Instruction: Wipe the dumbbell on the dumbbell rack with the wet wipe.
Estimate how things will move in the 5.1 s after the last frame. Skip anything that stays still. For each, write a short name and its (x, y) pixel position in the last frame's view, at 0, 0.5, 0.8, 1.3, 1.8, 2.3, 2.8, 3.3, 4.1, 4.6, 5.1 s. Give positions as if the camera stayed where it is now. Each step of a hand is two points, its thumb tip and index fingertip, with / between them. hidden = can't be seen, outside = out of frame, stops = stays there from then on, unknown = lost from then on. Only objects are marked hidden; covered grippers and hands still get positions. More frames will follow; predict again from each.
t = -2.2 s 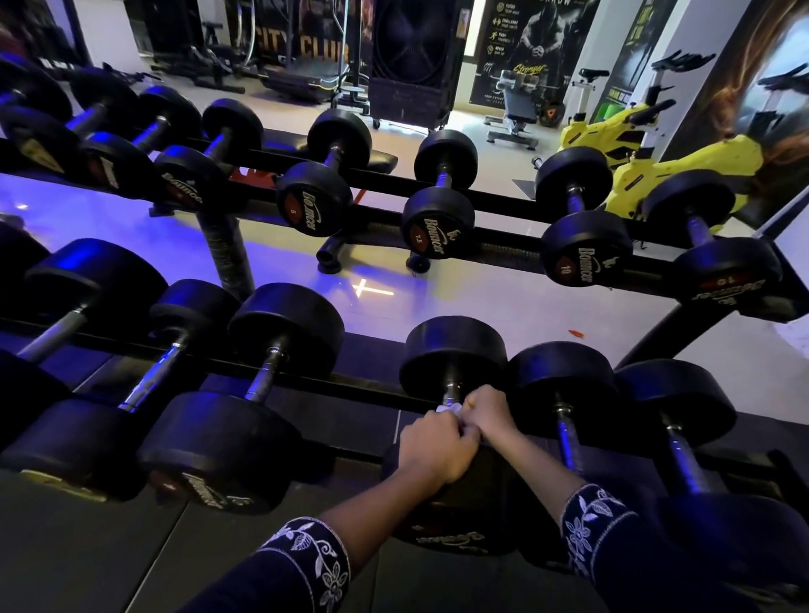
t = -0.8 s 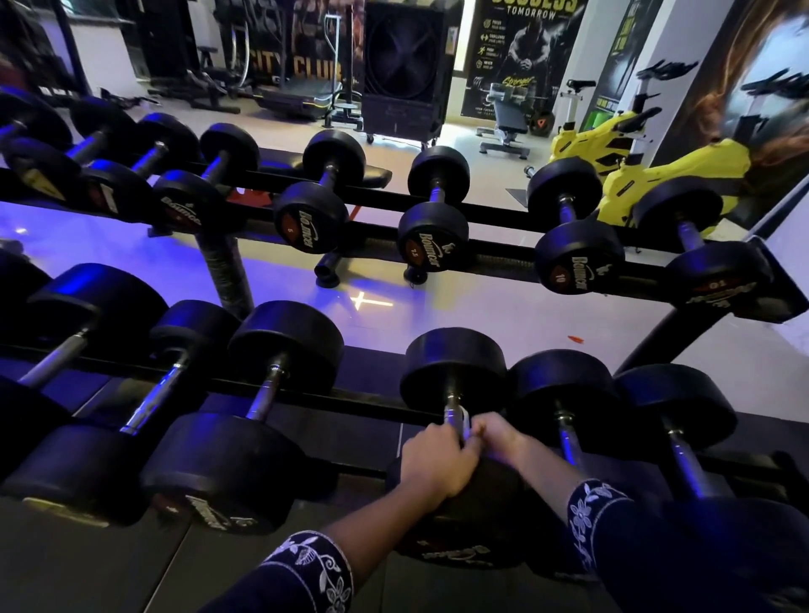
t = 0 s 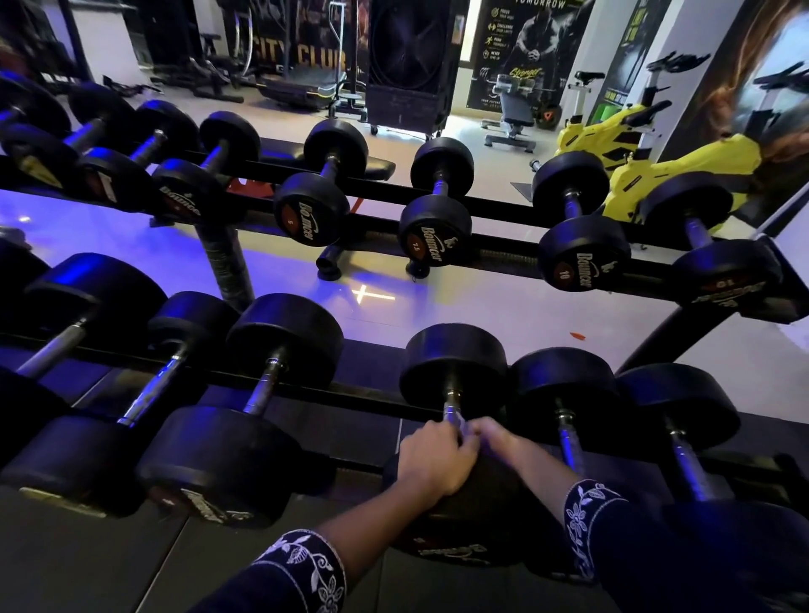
white wet wipe: (460, 423) (455, 416) (450, 409) (451, 415) (468, 419) (463, 428) (442, 427) (398, 412) (387, 416) (388, 417) (399, 421)
large black dumbbell with chrome handle: (453, 421) (453, 421) (453, 421) (453, 421) (453, 421) (453, 421) (438, 418) (403, 408) (391, 406) (388, 406) (390, 415)
left hand: (474, 429)/(451, 448) (471, 430)/(453, 447) (471, 431)/(454, 451) (468, 432)/(453, 449) (470, 434)/(459, 450) (483, 543)/(500, 460) (435, 534)/(449, 436) (409, 434)/(380, 451) (365, 416)/(362, 437) (365, 416)/(363, 431) (371, 415)/(368, 433)
right hand: (472, 435)/(468, 440) (468, 436)/(467, 431) (453, 420)/(463, 419) (459, 427)/(470, 429) (468, 432)/(460, 431) (463, 437)/(468, 439) (442, 440)/(442, 442) (398, 404)/(410, 404) (395, 412)/(390, 413) (409, 423)/(383, 417) (418, 440)/(408, 435)

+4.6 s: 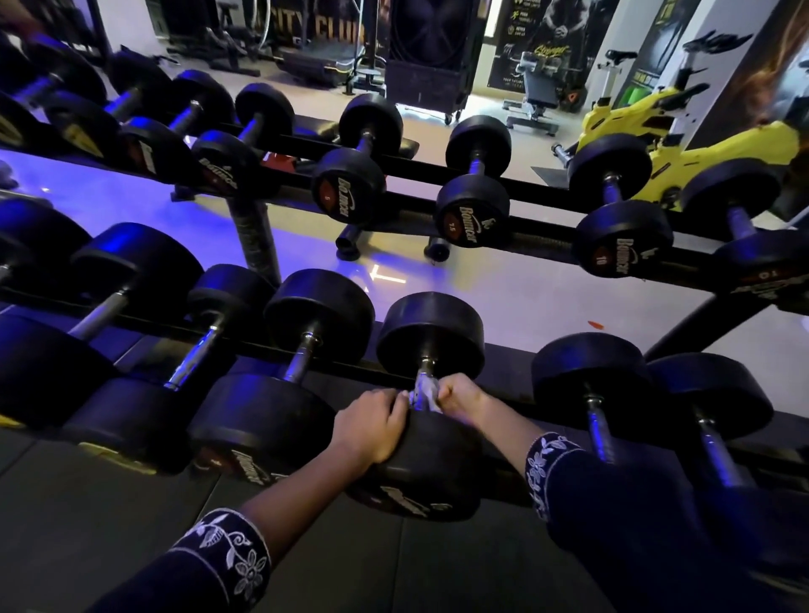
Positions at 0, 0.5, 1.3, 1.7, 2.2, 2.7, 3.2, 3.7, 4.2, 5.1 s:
white wet wipe: (426, 393) (435, 397) (635, 430) (613, 433) (603, 430) (602, 435) (601, 436) (603, 435) (610, 430) (603, 435)
left hand: (405, 390)/(401, 405) (411, 389)/(405, 407) (652, 455)/(622, 459) (637, 451)/(613, 474) (635, 449)/(612, 472) (629, 445)/(605, 461) (632, 446)/(608, 463) (631, 445)/(610, 464) (635, 444)/(612, 460) (633, 440)/(599, 453)
right hand: (446, 399)/(421, 393) (454, 416)/(444, 411) (649, 438)/(632, 430) (627, 441)/(632, 446) (616, 441)/(622, 444) (609, 428)/(612, 441) (604, 430)/(609, 439) (606, 430)/(616, 441) (618, 433)/(618, 441) (609, 439)/(608, 445)

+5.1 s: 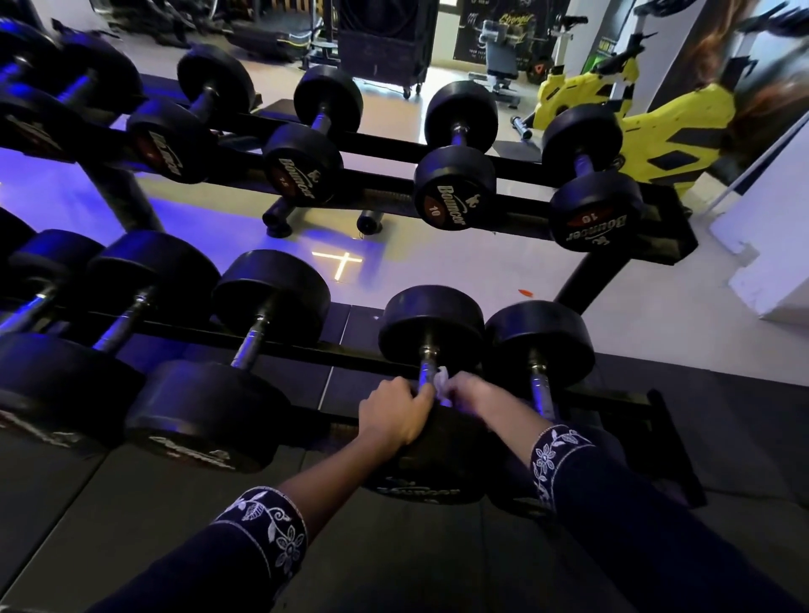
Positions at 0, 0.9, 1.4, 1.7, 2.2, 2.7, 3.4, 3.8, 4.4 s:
white wet wipe: (441, 386) (425, 385) (428, 386) (433, 366) (440, 366) (427, 363) (425, 383) (429, 366) (434, 370)
right hand: (448, 389)/(443, 394) (430, 388)/(437, 394) (436, 401)/(440, 400) (439, 370)/(427, 378) (449, 364)/(440, 369) (424, 366)/(429, 368) (424, 387)/(439, 388) (413, 370)/(438, 371) (437, 372)/(425, 381)

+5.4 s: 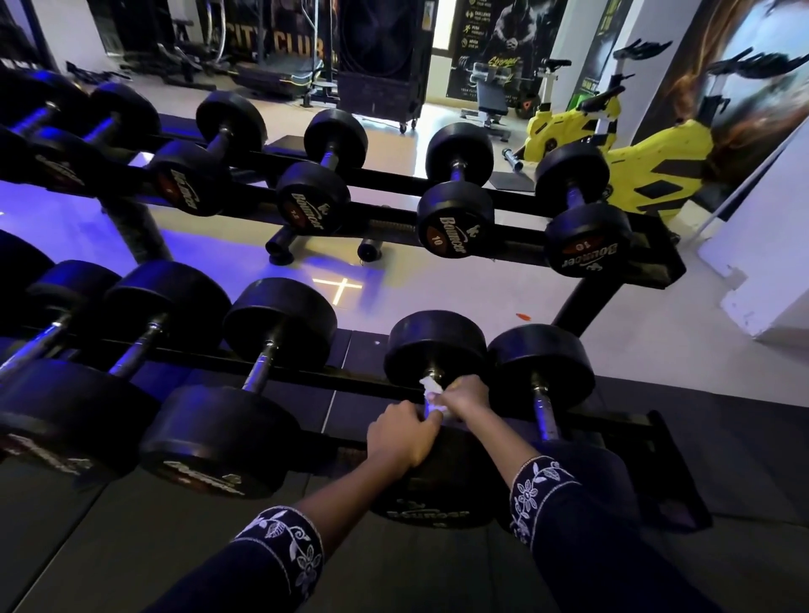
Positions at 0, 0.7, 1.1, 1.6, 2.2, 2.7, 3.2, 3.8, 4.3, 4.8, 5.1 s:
white wet wipe: (432, 393) (432, 402) (418, 409) (426, 406) (397, 411) (366, 406) (364, 403) (498, 391) (551, 410) (535, 408) (528, 420)
black dumbbell with chrome handle: (432, 401) (432, 401) (432, 401) (429, 399) (405, 397) (384, 392) (377, 392) stops
left hand: (436, 409)/(418, 426) (437, 406)/(423, 423) (404, 406)/(398, 422) (448, 508)/(446, 418) (398, 491)/(395, 411) (351, 488)/(344, 410) (354, 486)/(329, 427) (527, 454)/(498, 429) (606, 460)/(571, 451) (604, 452)/(574, 449) (606, 453)/(577, 438)
right hand: (427, 396)/(441, 399) (440, 423)/(444, 420) (412, 402)/(442, 403) (437, 421)/(443, 427) (411, 415)/(405, 417) (373, 406)/(381, 406) (369, 404)/(376, 403) (502, 397)/(513, 391) (562, 417)/(563, 409) (561, 407)/(558, 414) (556, 423)/(552, 429)

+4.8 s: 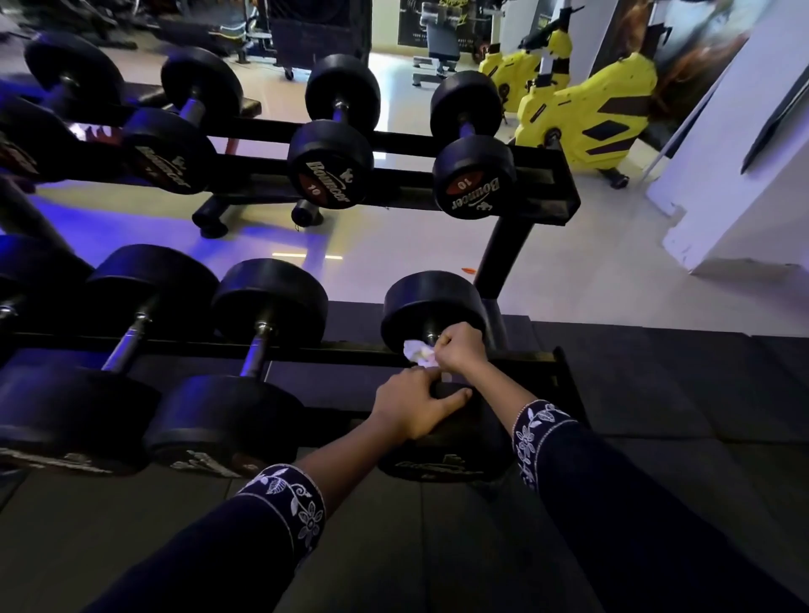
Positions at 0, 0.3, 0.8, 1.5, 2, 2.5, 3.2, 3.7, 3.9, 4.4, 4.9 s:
white wet wipe: (420, 354) (417, 367) (419, 361) (425, 351) (423, 355) (423, 359) (444, 352) (429, 353) (437, 372) (441, 369) (445, 366)
right hand: (446, 351)/(440, 358) (443, 366)/(440, 373) (440, 368)/(439, 370) (426, 348)/(432, 348) (436, 363)/(441, 364) (438, 365)/(440, 369) (453, 365)/(452, 363) (441, 334)/(422, 344) (439, 373)/(435, 374) (439, 372)/(432, 371) (456, 372)/(446, 370)

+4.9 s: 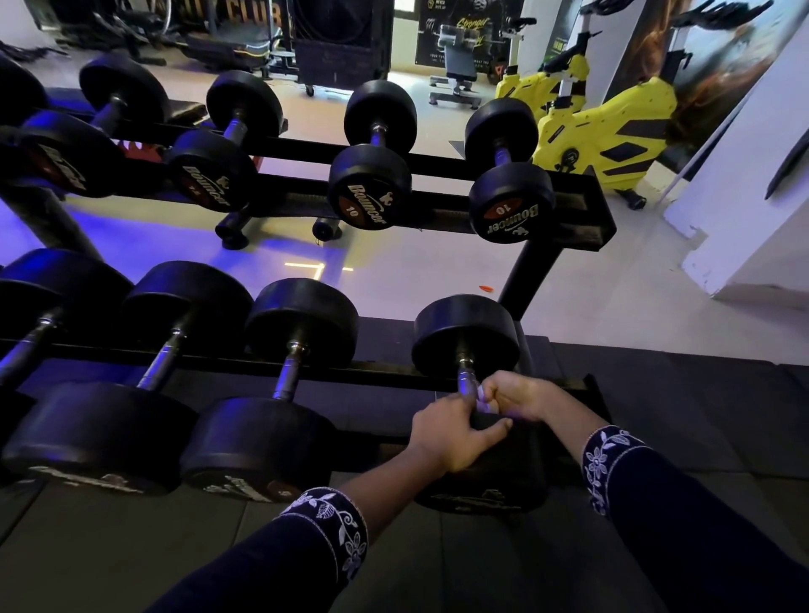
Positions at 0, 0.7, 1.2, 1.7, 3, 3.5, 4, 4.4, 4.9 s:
white wet wipe: (482, 394) (462, 378) (464, 383) (465, 384) (465, 376) (460, 374) (449, 366) (429, 374) (509, 390)
left hand: (507, 419)/(484, 414) (506, 419)/(471, 424) (507, 419)/(475, 422) (508, 418)/(474, 421) (506, 419)/(469, 425) (509, 419)/(482, 412) (450, 375)/(438, 340) (419, 365)/(424, 359) (494, 388)/(504, 391)
right hand: (491, 400)/(483, 399) (457, 375)/(471, 373) (458, 385)/(475, 380) (476, 381)/(469, 385) (451, 375)/(468, 368) (461, 394)/(472, 390) (441, 361)/(452, 369) (433, 374)/(433, 352) (507, 387)/(504, 373)

